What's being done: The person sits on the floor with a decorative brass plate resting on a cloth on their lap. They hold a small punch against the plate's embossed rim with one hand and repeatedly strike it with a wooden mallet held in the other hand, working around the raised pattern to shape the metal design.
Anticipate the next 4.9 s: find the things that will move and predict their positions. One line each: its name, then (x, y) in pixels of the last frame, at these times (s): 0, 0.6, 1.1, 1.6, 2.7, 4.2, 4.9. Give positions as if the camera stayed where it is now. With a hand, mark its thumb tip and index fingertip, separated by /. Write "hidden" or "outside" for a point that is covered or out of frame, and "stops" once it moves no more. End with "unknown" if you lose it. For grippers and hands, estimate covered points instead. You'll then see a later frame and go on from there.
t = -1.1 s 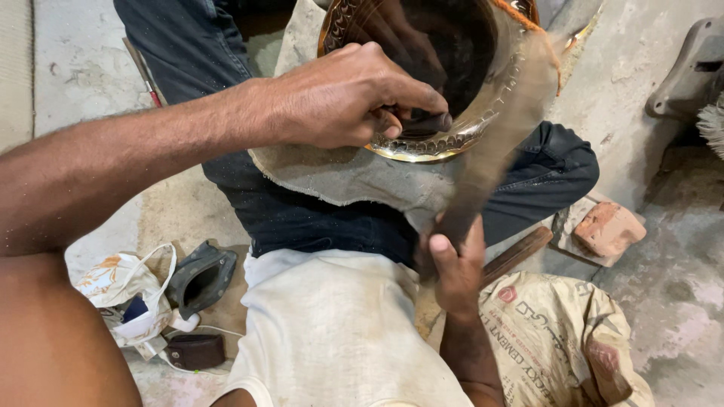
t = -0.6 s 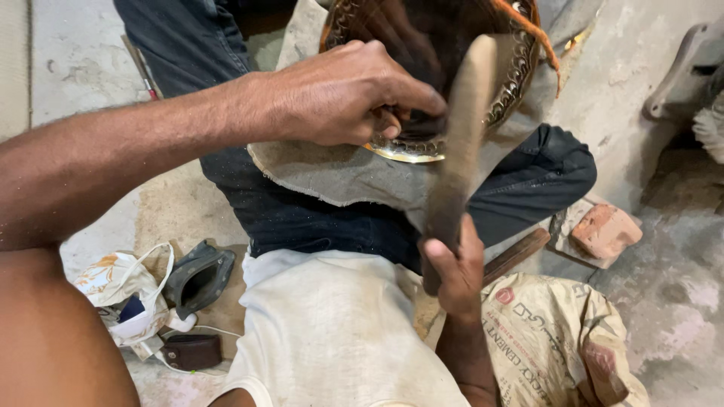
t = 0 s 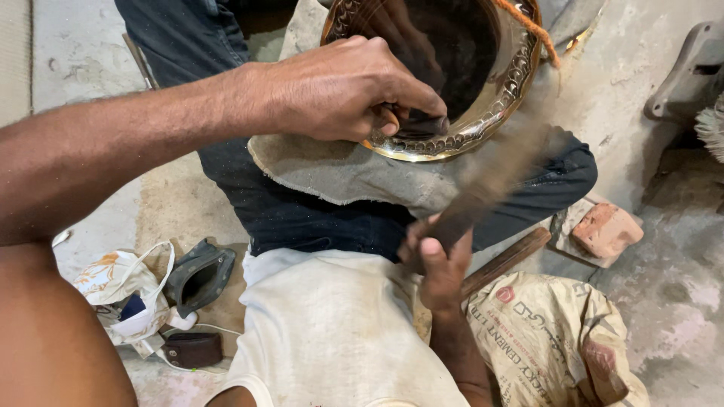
flat wooden mallet: (496, 175) (516, 198) (538, 209) (450, 167) (502, 216) (485, 177) (639, 54)
small metal punch: (428, 125) (427, 121) (427, 120) (423, 119) (422, 122) (411, 122) (425, 66)
left hand: (399, 119)/(446, 106) (392, 115)/(438, 100) (394, 113)/(438, 101) (391, 111)/(435, 98) (387, 114)/(435, 103) (392, 104)/(446, 97) (398, 108)/(436, 59)
right hand: (423, 241)/(429, 219) (455, 263)/(449, 236) (427, 248)/(426, 230) (425, 248)/(424, 229) (411, 259)/(411, 236) (423, 256)/(438, 232) (542, 119)/(593, 96)

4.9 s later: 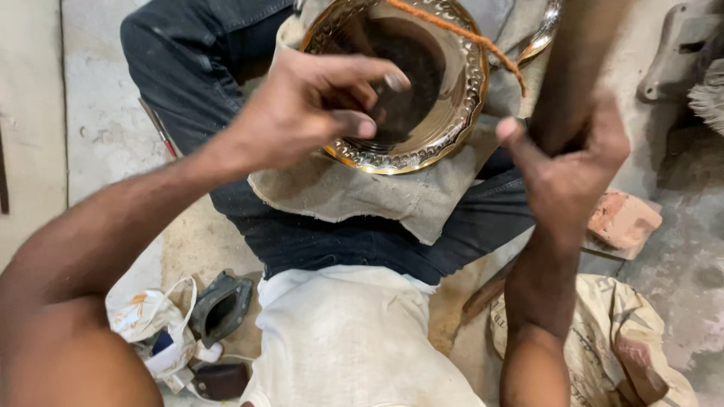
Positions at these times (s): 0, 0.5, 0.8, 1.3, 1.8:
flat wooden mallet: (579, 51) (476, 92) (514, 84) (428, 110) (488, 102)
small metal punch: (387, 90) (401, 125) (402, 123) (398, 130) (403, 127)
left hand: (370, 130)/(395, 83) (387, 148)/(409, 109) (388, 145)/(409, 101) (389, 143)/(412, 107) (388, 145)/(412, 110)
right hand: (507, 121)/(548, 94) (493, 172)/(539, 118) (494, 174)/(538, 118) (491, 184)/(525, 127) (495, 186)/(523, 135)

